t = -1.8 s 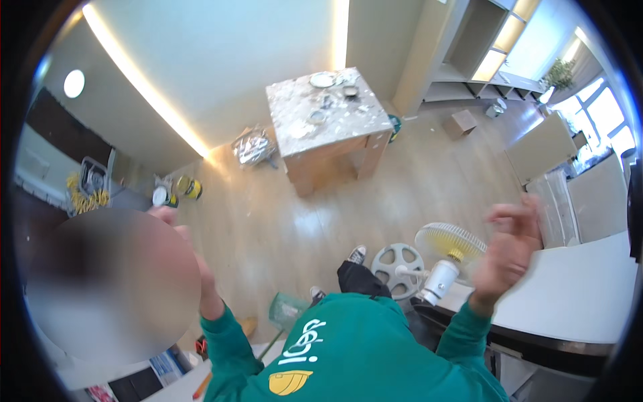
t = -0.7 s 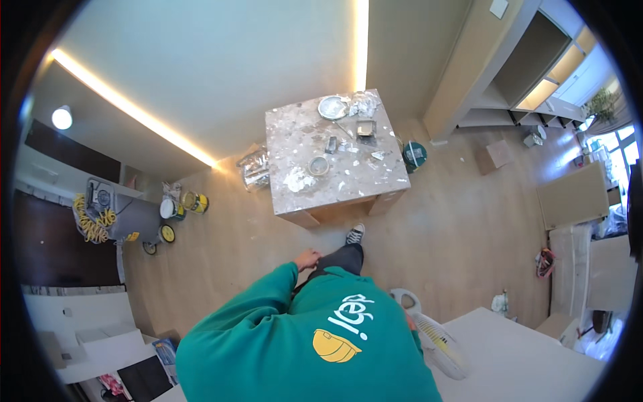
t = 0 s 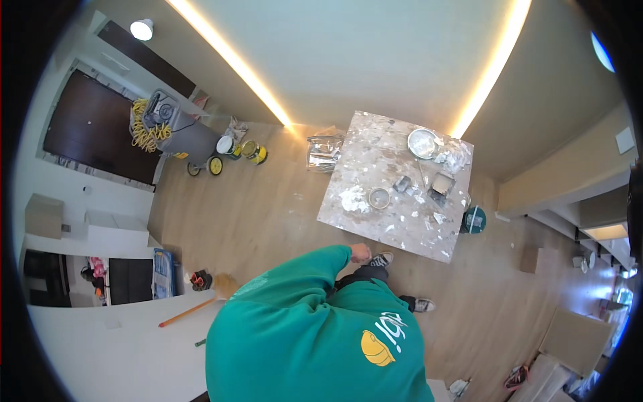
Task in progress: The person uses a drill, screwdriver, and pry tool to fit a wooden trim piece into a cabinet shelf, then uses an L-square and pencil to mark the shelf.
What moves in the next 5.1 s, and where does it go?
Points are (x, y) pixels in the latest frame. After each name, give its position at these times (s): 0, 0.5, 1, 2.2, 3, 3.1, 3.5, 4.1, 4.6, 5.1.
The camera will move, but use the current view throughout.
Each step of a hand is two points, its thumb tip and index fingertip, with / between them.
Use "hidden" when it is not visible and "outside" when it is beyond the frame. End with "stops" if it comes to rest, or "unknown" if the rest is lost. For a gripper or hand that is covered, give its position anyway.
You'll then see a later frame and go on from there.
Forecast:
left hand: (369, 258)/(370, 261) (371, 277)/(369, 276) (454, 290)/(452, 286) (538, 333)/(534, 334) (556, 348)/(553, 348) (555, 351)/(553, 350) (547, 363)/(544, 361) (544, 369)/(542, 367) (539, 374)/(538, 372) (542, 377)/(541, 375)
right hand: (413, 327)/(412, 327) (445, 320)/(443, 317) (441, 368)/(441, 366) (480, 387)/(478, 384) (506, 388)/(504, 385) (509, 388)/(508, 385) (510, 381)/(508, 378) (497, 387)/(497, 384) (496, 392)/(496, 389) (504, 388)/(501, 385)

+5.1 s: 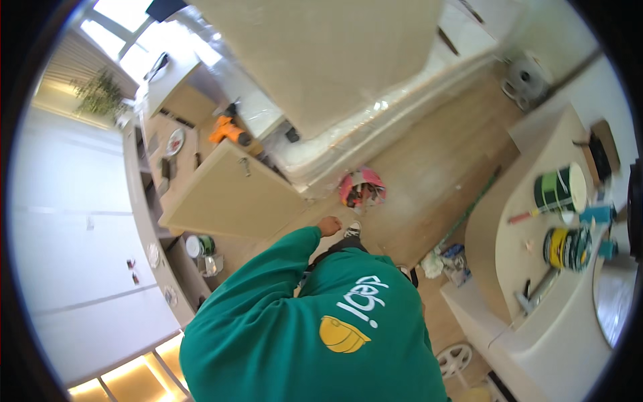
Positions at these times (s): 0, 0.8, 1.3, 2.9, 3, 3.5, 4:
left hand: (341, 227)/(342, 226) (335, 246)/(336, 245) (222, 215)/(225, 210) (221, 136)/(213, 126) (226, 128)/(218, 120) stops
right hand: (408, 300)/(407, 299) (428, 260)/(426, 259) (421, 282)/(419, 276) (372, 263)/(375, 262) (372, 262)/(375, 260) (370, 251)/(374, 251) (362, 237)/(368, 236)

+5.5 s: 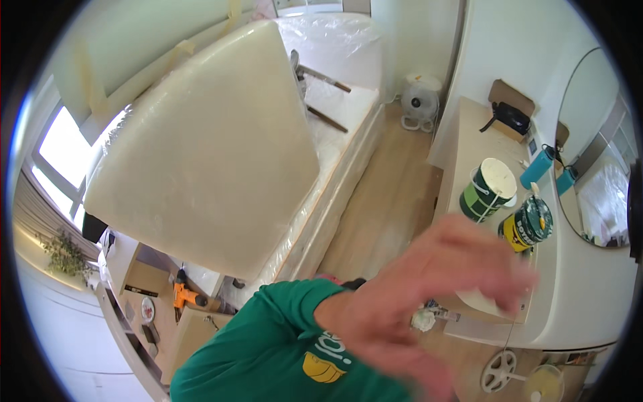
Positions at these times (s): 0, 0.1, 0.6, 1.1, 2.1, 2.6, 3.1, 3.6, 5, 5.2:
left hand: (454, 395)/(525, 278) (465, 274)/(485, 217) (365, 220)/(364, 210) (381, 132)/(389, 129) (373, 22)/(369, 17) (357, 13)/(356, 19) (365, 14)/(362, 16) (384, 32)/(380, 35) (385, 159)/(372, 170) (369, 185)/(351, 197)
right hand: (408, 343)/(406, 345) (404, 339)/(401, 341) (383, 262)/(382, 266) (400, 174)/(398, 177) (419, 79)/(417, 81) (406, 62)/(404, 66) (375, 58)/(373, 61) (386, 89)/(388, 91) (333, 180)/(335, 181) (333, 192)/(336, 192)

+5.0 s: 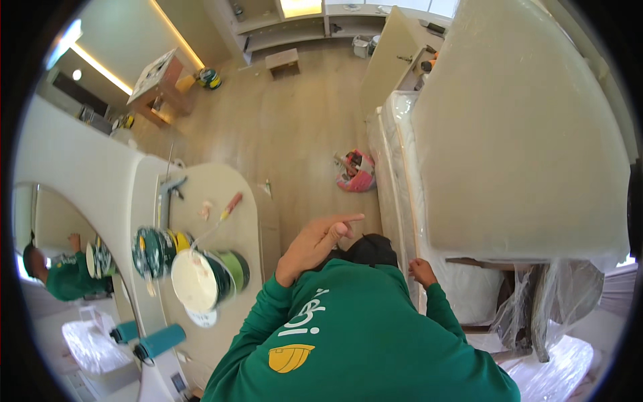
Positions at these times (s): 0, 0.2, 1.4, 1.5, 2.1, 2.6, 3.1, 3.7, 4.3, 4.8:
orange cordless drill: (429, 65) (429, 65) (429, 65) (429, 65) (429, 65) (438, 77) (440, 67) (436, 115) (402, 254) (382, 372)
screwdriver with black and orange handle: hidden hidden (436, 58) (437, 66) (402, 39) (353, 89) (314, 110) (309, 193) (294, 260) (305, 360)
left hand: (345, 224)/(358, 219) (341, 152)/(359, 152) (432, 56)/(439, 52) (431, 64)/(437, 63) (391, 35)/(402, 40) (447, 78)/(455, 76) (455, 64)/(454, 64) (393, 12)/(396, 10) (411, 273)/(423, 277) (390, 390)/(399, 392)
right hand: (411, 261)/(409, 264) (403, 249)/(401, 253) (331, 243)/(324, 243) (319, 225)/(312, 226) (385, 61)/(394, 72) (364, 96)/(364, 98) (312, 124)/(323, 123) (315, 227)/(328, 207) (294, 288)/(310, 271) (308, 382)/(314, 366)

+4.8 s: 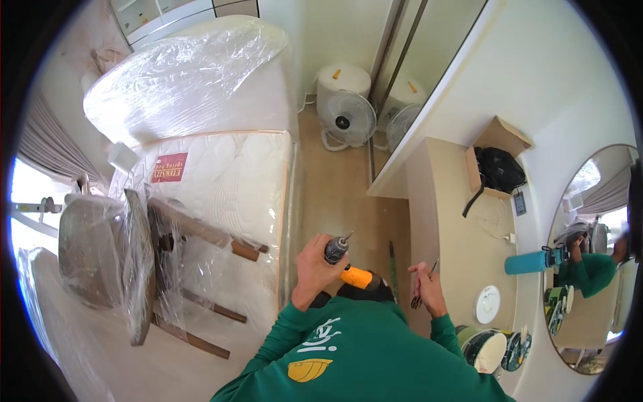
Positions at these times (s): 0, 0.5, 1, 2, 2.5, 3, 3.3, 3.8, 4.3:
orange cordless drill: (348, 269) (317, 159) (205, 111) (193, 23) (168, 3) (159, 6) outside outside (198, 7)
screwdriver with black and orange handle: (420, 290) (392, 156) (353, 74) (269, 55) (266, 48) (238, 50) (216, 51) (208, 51) (206, 49)
left hand: (345, 252)/(335, 246) (308, 143)/(298, 142) (189, 82)/(186, 80) outside outside outside outside outside (204, 0)/(202, 3)
right hand: (423, 263)/(410, 273) (386, 134)/(378, 149) (348, 55)/(340, 68) (249, 54)/(256, 64) (258, 47)/(264, 56) (233, 50)/(235, 58) (211, 51)/(215, 57) (204, 50)/(207, 57) (201, 48)/(203, 55)

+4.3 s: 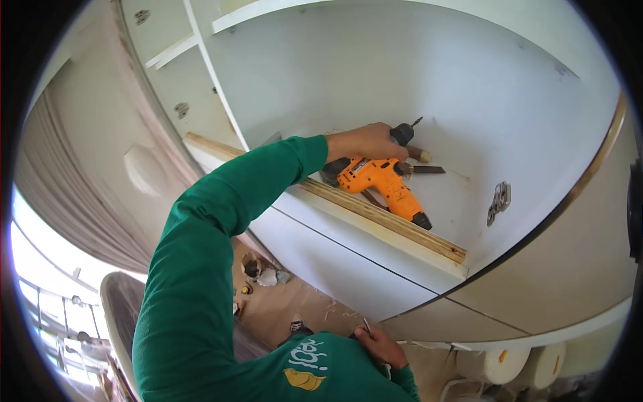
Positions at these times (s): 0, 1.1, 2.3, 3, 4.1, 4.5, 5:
screwdriver with black and orange handle: (368, 328) (318, 343) (302, 307) (295, 301) (351, 186) (222, 232) (192, 246)
left hand: (403, 161)/(389, 156) (231, 300)/(243, 288) (239, 322)/(258, 323) (245, 315)/(253, 312) (231, 164)/(233, 150) (182, 186)/(218, 171) (175, 206)/(186, 209)
right hand: (358, 331)/(358, 334) (339, 311)/(328, 313) (295, 308)/(300, 308) (287, 309)/(297, 303) (350, 206)/(369, 197) (226, 254)/(246, 245) (264, 160)/(301, 142)

